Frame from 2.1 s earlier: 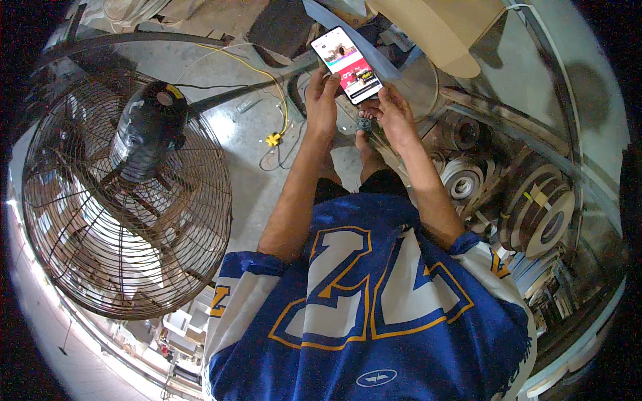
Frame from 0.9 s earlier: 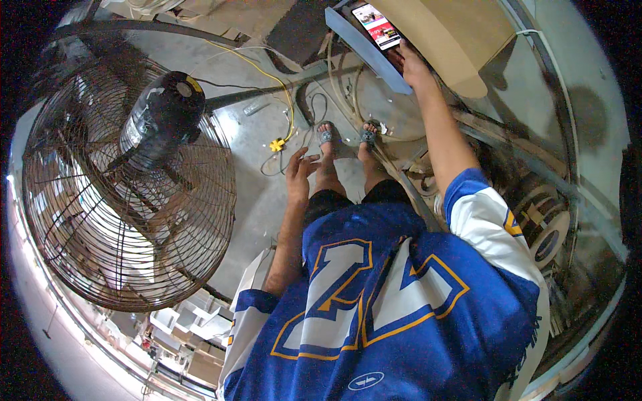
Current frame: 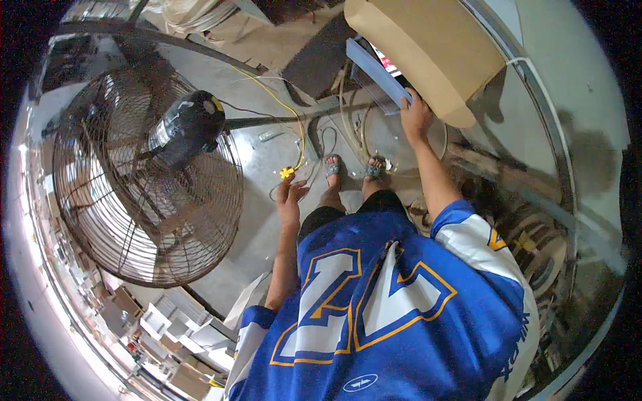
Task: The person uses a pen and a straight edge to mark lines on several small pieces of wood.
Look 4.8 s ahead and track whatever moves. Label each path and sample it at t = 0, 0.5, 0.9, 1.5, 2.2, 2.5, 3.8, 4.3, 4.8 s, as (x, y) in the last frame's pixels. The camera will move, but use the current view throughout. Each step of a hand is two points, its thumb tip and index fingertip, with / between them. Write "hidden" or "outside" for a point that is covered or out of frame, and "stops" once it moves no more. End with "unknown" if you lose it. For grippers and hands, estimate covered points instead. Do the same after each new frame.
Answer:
blue metal box door: (378, 74) (381, 71) (376, 77) (365, 97) hidden hidden hidden hidden hidden
left hand: (293, 179)/(294, 173) (304, 212)/(303, 204) (290, 229)/(289, 221) (233, 261)/(235, 256) (191, 259)/(193, 258) (192, 276)/(193, 276) (190, 305)/(191, 304) (197, 317)/(198, 317) (157, 314)/(157, 313)
right hand: (402, 95)/(407, 85) (406, 90)/(412, 87) (410, 90)/(417, 85) (345, 173)/(351, 168) (236, 191)/(239, 187) (175, 231)/(176, 228) (155, 303)/(156, 300) (153, 306)/(152, 302) (142, 290)/(140, 283)

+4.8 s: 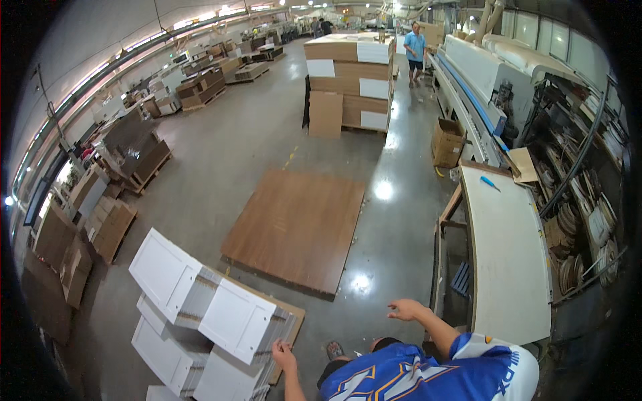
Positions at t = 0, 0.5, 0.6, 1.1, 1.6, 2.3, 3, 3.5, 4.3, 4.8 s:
brown wood block: hidden hidden hidden hidden hidden (505, 155) (505, 155) (504, 160) (509, 160) (511, 178)
left hand: (281, 341)/(278, 337) (321, 276)/(321, 273) (338, 273)/(337, 272) (393, 234)/(391, 232) (409, 209)/(407, 210) (438, 188)/(438, 190) (486, 174)/(487, 173) (503, 169)/(505, 161) (507, 178)/(515, 179) (506, 185)/(513, 190)
right hand: (387, 315)/(389, 304) (425, 345)/(424, 349) (424, 346)/(423, 351) (438, 266)/(437, 268) (438, 242)/(438, 245) (455, 232)/(457, 236) (483, 236)/(484, 244) (453, 228)/(455, 235) (444, 212)/(443, 222) (436, 222)/(436, 230)

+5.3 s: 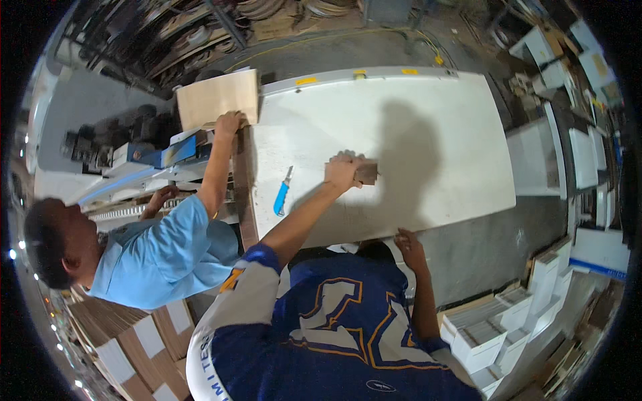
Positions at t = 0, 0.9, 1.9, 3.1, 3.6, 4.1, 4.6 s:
brown wood block: (356, 168) (446, 182) (457, 201) (436, 199) (443, 207) (449, 207) (450, 205)
left hand: (360, 180)/(363, 160) (404, 205)/(397, 197) (409, 223)/(393, 189) (390, 216)/(373, 190) (381, 207)/(391, 226) (390, 204)/(398, 226) (407, 213)/(402, 217)
right hand: (397, 237)/(400, 227) (448, 168)/(437, 161) (454, 196)/(442, 174) (449, 200)/(442, 180) (440, 196)/(446, 178) (441, 191)/(448, 184) (444, 181)/(449, 185)

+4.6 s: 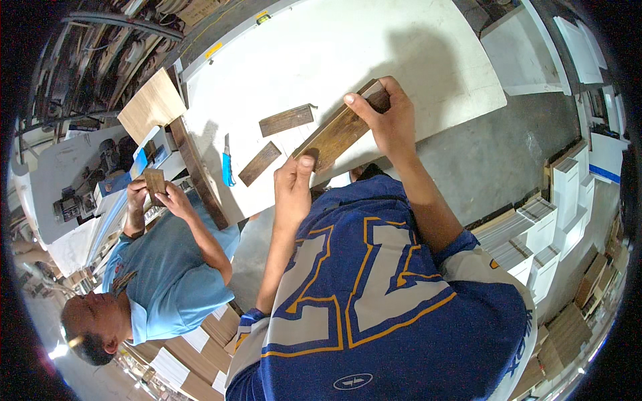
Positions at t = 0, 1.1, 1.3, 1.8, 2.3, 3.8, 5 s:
blue-handled knife: (227, 161) (227, 161) (227, 161) (225, 153) (284, 151) (294, 125) (248, 111)
brown wood block: (341, 126) (361, 171) (354, 156) (348, 111) (347, 108) (337, 132) (333, 154)
left hand: (307, 151)/(320, 154) (328, 166)/(329, 149) (284, 138)/(270, 126) (230, 160)/(222, 155) (295, 151)/(288, 144) (304, 136)/(288, 104) (253, 113)/(245, 93)
right hand: (348, 93)/(366, 96) (367, 171)/(357, 167) (362, 164)/(351, 153) (336, 135)/(344, 109) (348, 112)/(347, 106) (343, 139)/(346, 128) (345, 151)/(335, 147)

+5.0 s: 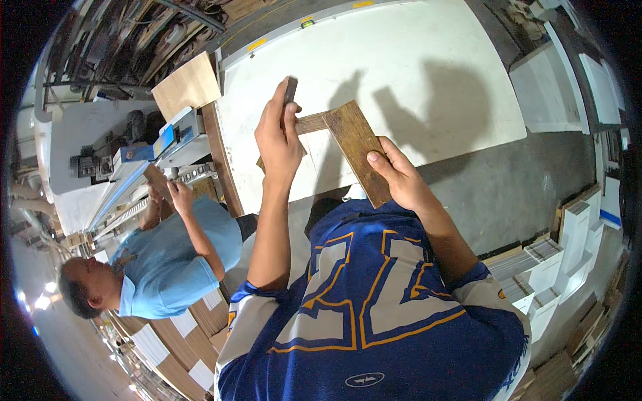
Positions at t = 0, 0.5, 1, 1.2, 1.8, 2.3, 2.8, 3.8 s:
blue-handled knife: (288, 98) (296, 117) (305, 137) (321, 147) (316, 168) (258, 135) (251, 153) (244, 171)
brown wood block: (359, 152) (379, 133) (380, 118) (386, 114) (382, 108) (330, 155) (310, 168) (327, 172)
brown wood block: (261, 163) (261, 163) (261, 163) (261, 163) (261, 163) (261, 163) (261, 163) (270, 141)
left hand: (291, 103)/(286, 83) (344, 148)/(364, 126) (345, 129)/(364, 108) (360, 154)/(387, 143) (371, 159)/(367, 158) (280, 105)/(278, 107) (285, 154)/(283, 146) (289, 152)/(268, 136)
right hand: (371, 151)/(362, 148) (390, 127)/(377, 126) (391, 113)/(378, 110) (397, 107)/(386, 108) (392, 102)/(380, 106) (336, 148)/(332, 148) (312, 168)/(322, 166) (326, 185)/(336, 163)

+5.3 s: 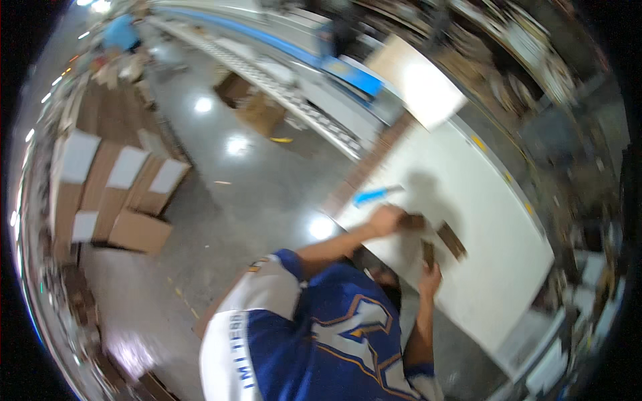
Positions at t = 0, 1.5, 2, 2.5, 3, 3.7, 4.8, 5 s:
brown wood block: (428, 255) (416, 265) (404, 257) (402, 257) (406, 258) (427, 255) hidden hidden
brown wood block with loose edge strip: (451, 241) (451, 241) (451, 241) (451, 241) (451, 241) (454, 243) (449, 257) (460, 262)
brown wood block: hidden (412, 250) (410, 252) (412, 254) (417, 257) (440, 257) hidden hidden
brown wood block: (410, 222) (397, 220) (410, 220) (421, 231) (416, 245) (434, 248) hidden hidden
left hand: (401, 225)/(402, 216) (410, 253)/(414, 244) (399, 224)/(405, 209) (413, 238)/(423, 218) (421, 247)/(426, 243) (440, 237)/(452, 225) (432, 251)/(424, 258) (410, 217)/(407, 209)
right hand: (428, 261)/(430, 259) (417, 271)/(424, 262) (414, 268)/(420, 257) (409, 268)/(421, 259) (418, 265)/(429, 254) (431, 267)/(448, 257) (451, 250)/(446, 243) (458, 252)/(456, 248)

